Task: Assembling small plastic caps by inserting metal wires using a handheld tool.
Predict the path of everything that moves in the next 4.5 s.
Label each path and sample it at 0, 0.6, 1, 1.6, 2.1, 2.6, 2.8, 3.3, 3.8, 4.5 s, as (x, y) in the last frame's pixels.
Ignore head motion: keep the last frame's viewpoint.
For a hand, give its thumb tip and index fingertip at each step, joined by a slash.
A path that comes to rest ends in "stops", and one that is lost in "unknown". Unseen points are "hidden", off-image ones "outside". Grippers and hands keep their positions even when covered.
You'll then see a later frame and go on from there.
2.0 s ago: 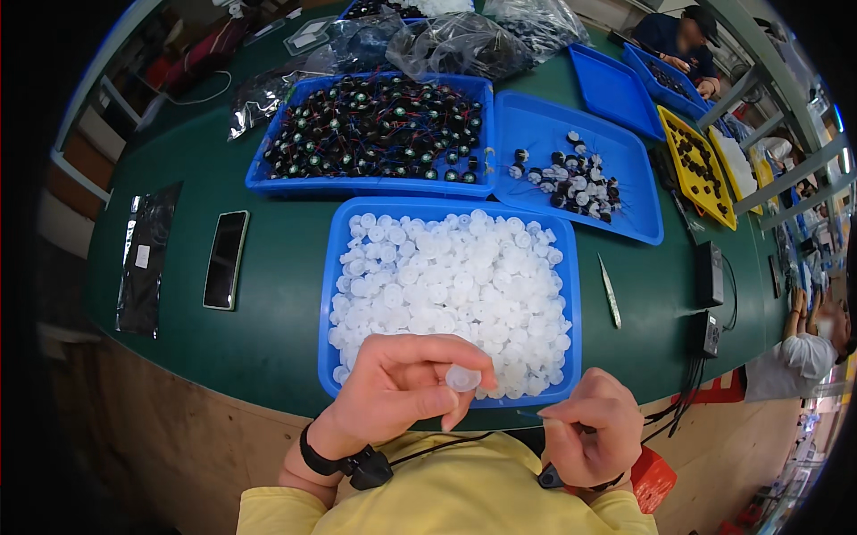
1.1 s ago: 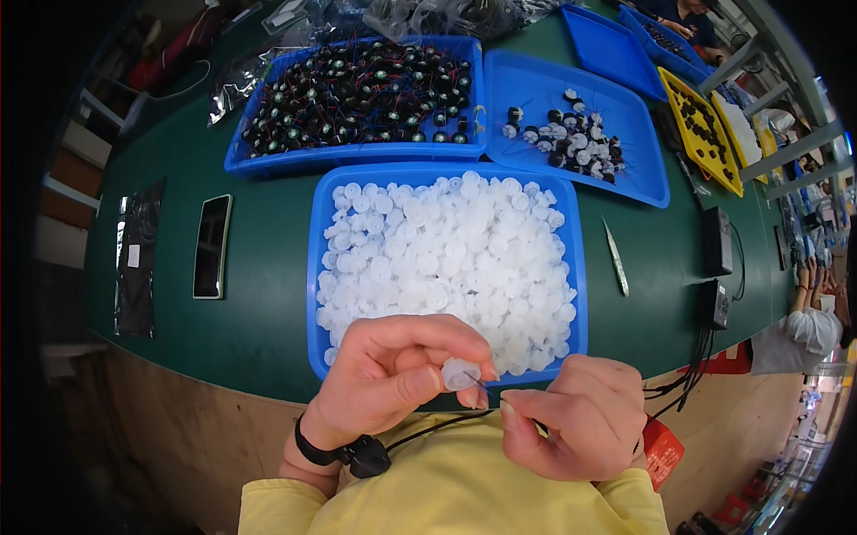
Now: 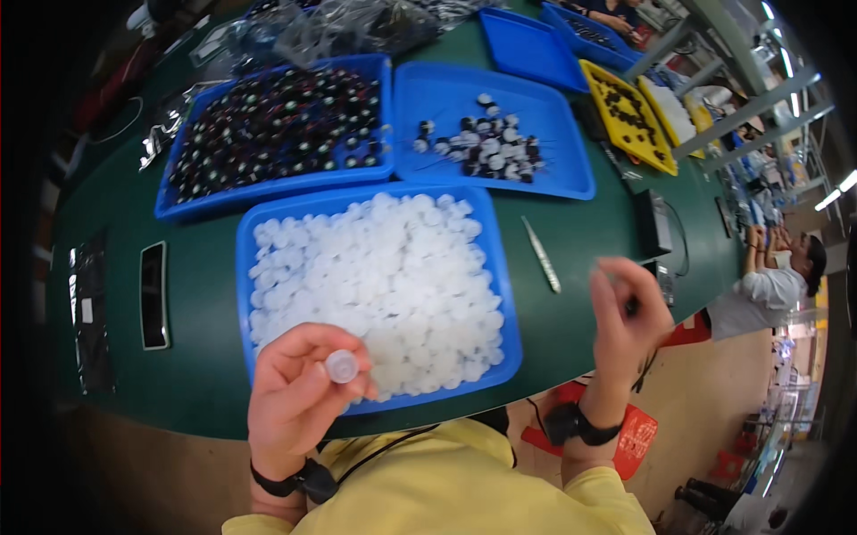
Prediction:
translucent white plastic cap: (341, 365) (372, 369) (368, 400) (394, 406) (344, 368) (348, 360) (366, 368) (370, 389) (369, 408) (375, 404)
black round component with wires: (631, 306) (572, 330) hidden hidden hidden hidden hidden hidden hidden hidden
metal tweezers: (541, 255) (531, 297) (437, 399) (415, 407) (553, 265) (543, 248) (537, 254) stops
left hand: (331, 362)/(359, 339) (350, 360)/(387, 352) (338, 397)/(387, 379) (397, 420)/(402, 399) (336, 368)/(353, 351) (333, 356)/(355, 343) (357, 367)/(375, 351) (341, 382)/(392, 367) (330, 406)/(392, 387) (347, 407)/(395, 382)
right hand: (598, 273)/(603, 261) (529, 323)/(541, 315) (471, 407)/(463, 390) (467, 423)/(448, 408) (555, 275)/(558, 276) (541, 280)/(541, 255) (519, 309)/(515, 293) (459, 390)/(449, 378) (454, 418)/(439, 410) (441, 414)/(434, 405)

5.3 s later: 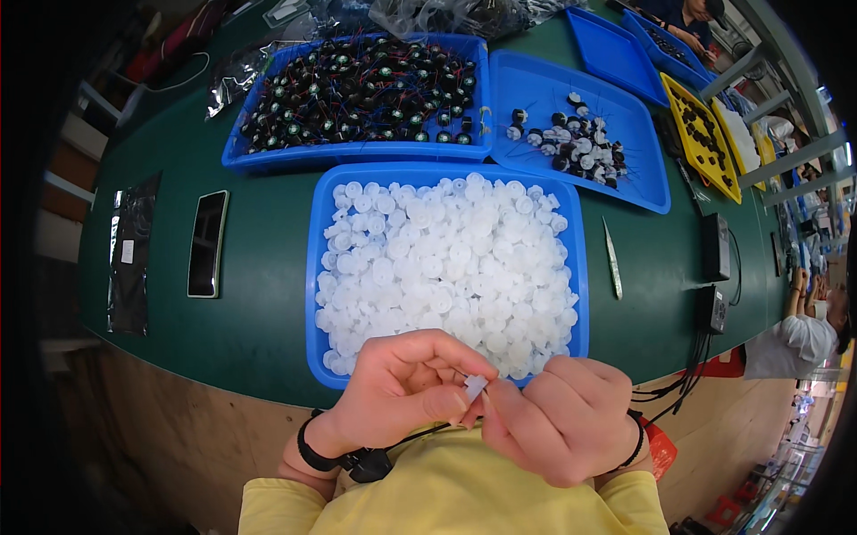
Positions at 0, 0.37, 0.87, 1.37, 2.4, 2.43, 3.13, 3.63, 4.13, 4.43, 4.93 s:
translucent white plastic cap: (474, 387) (457, 365) (459, 372) (459, 370) (460, 367) (460, 367) (461, 366) (477, 362) (489, 373) (502, 379) (498, 399)
black round component with wires: hidden (533, 393) (525, 402) (517, 401) (509, 403) (509, 403) (513, 375) (473, 330) (473, 351) (486, 366) (484, 386)
left hand: (458, 394)/(484, 365) (450, 378)/(461, 347) (437, 373)/(464, 355) (434, 369)/(466, 353) (439, 369)/(464, 352) (443, 370)/(464, 352) (457, 382)/(461, 334) (483, 365)/(477, 337) (494, 379)/(482, 355) (476, 373)/(489, 352) (479, 404)/(496, 370)
right hand: (503, 392)/(508, 378) (503, 384)/(512, 367) (502, 377)/(504, 369) (498, 376)/(498, 369) (494, 380)/(496, 363) (492, 380)/(495, 363) (484, 372)/(486, 347) (489, 371)/(500, 339) (515, 355)/(524, 349) (522, 358)/(530, 350) (517, 401)/(509, 390)

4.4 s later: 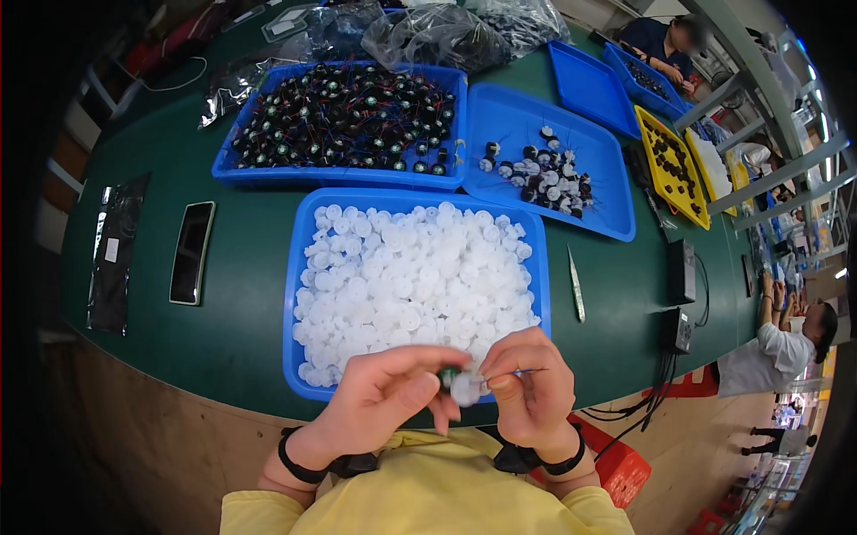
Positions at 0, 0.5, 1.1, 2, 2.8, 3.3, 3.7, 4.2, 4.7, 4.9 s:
translucent white plastic cap: (465, 389) (462, 409) (482, 403) (472, 409) (466, 430) (470, 416) (472, 415) (508, 362) (486, 405) (471, 411)
black round component with wires: (450, 377) (448, 397) (466, 398) (459, 400) (455, 424) (465, 404) (469, 407) (499, 363) (483, 393) (468, 396)
left hand: (441, 383)/(453, 365) (444, 414)/(460, 382) (461, 417)/(469, 373) (455, 418)/(466, 375) (450, 439)/(465, 390) (447, 423)/(446, 364) (449, 420)/(443, 372) (461, 405)/(426, 374) (463, 423)/(456, 341) (453, 417)/(457, 346)
right hand: (483, 371)/(490, 363) (479, 412)/(471, 400) (490, 386)/(497, 384) (481, 399)/(489, 394) (458, 448)/(444, 406) (458, 436)/(452, 388) (456, 430)/(453, 390) (540, 374)/(479, 361) (474, 421)/(471, 373) (455, 423)/(460, 373)

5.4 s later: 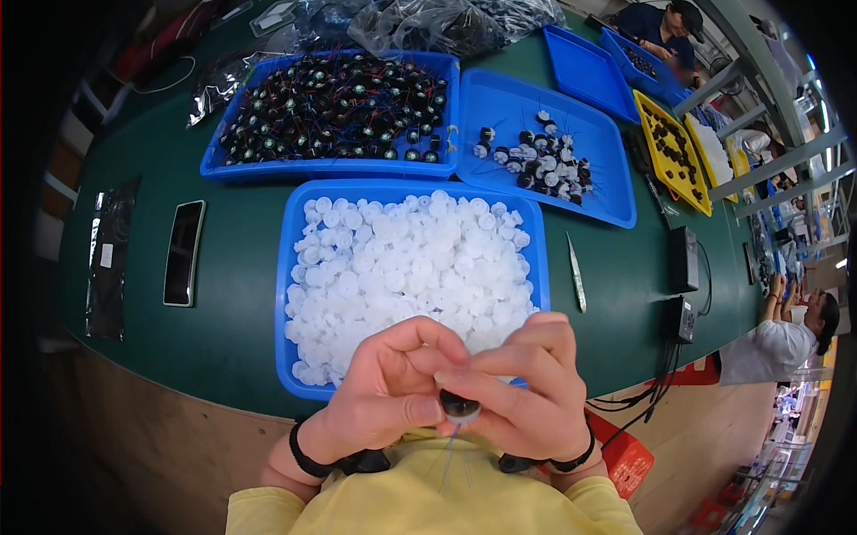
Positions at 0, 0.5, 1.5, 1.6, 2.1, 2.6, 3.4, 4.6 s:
translucent white plastic cap: (462, 413) (584, 307) hidden hidden hidden hidden hidden hidden
black round component with wires: (458, 400) (584, 297) hidden hidden hidden hidden hidden hidden
translucent white plastic cap: hidden hidden (335, 235) (326, 246) hidden hidden hidden (415, 327)
black round component with wires: hidden hidden hidden hidden hidden (453, 374) (489, 377) (541, 386)
left hand: (443, 411)/(462, 351) (374, 333)/(379, 318) (329, 236)/(330, 216) (322, 247)/(327, 233) (345, 277)/(346, 264) (447, 364)/(450, 358) (439, 375)/(448, 359) (405, 335)/(431, 298)
right hand: (464, 419)/(453, 373) (561, 308)/(570, 285) (415, 155)/(421, 147) (413, 150)/(415, 145) (411, 107)/(431, 116) (448, 360)/(451, 298) (470, 384)/(467, 368) (504, 379)/(510, 382)

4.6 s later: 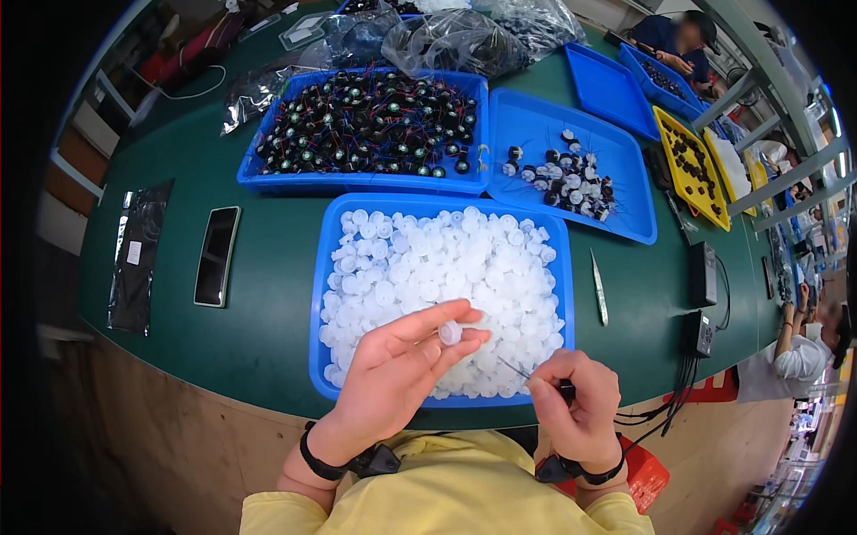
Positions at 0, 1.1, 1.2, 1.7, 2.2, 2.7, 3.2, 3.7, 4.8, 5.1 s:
translucent white plastic cap: (450, 333) (448, 368) (447, 371) (447, 377) (452, 377) (457, 371) (455, 379) (458, 387) (459, 382) (461, 380)
black round component with wires: (565, 391) (554, 413) (552, 413) (546, 414) (548, 412) (564, 413) (552, 408) (546, 413) (525, 409) (520, 411)
left hand: (441, 340)/(465, 307) (437, 382)/(448, 341) (435, 386)/(450, 345) (434, 395)/(450, 355) (443, 397)/(457, 355) (436, 381)/(457, 345) (436, 391)/(458, 357) stops
right hand: (530, 383)/(536, 386) (507, 406)/(518, 406) (505, 403)/(518, 407) (499, 406)/(512, 408) (500, 402)/(510, 402) (515, 406)/(526, 407) (505, 403)/(515, 405) (502, 401)/(508, 400) (504, 386)/(503, 376) (492, 390)/(492, 373)

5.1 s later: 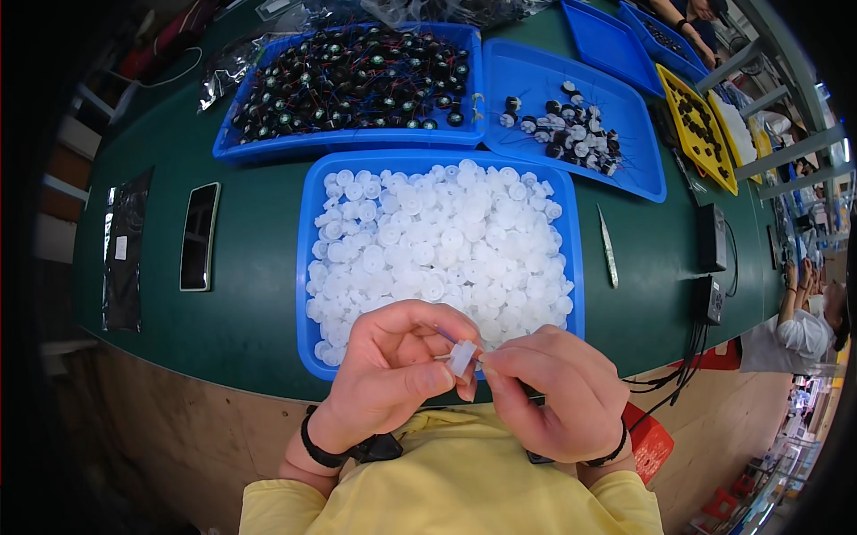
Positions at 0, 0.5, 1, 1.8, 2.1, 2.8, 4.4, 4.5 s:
translucent white plastic cap: (462, 357) (462, 358) (459, 359) (459, 354) (459, 359) (472, 348) (497, 381) (498, 380)
black round component with wires: (532, 392) (533, 383) (523, 390) (513, 388) (502, 369) (473, 319) (482, 374) (482, 373)
left hand: (439, 375)/(464, 330) (433, 371)/(464, 329) (428, 366)/(465, 327) (434, 369)/(462, 326) (445, 377)/(460, 336) (466, 364)/(468, 330) (485, 393)/(489, 351) (484, 393)/(489, 352)
right hand: (498, 367)/(499, 349) (497, 359)/(504, 344) (488, 363)/(497, 348) (484, 359)/(495, 342) (482, 362)/(491, 348) (494, 357)/(506, 329) (506, 373)/(509, 360) (509, 372)/(511, 360)

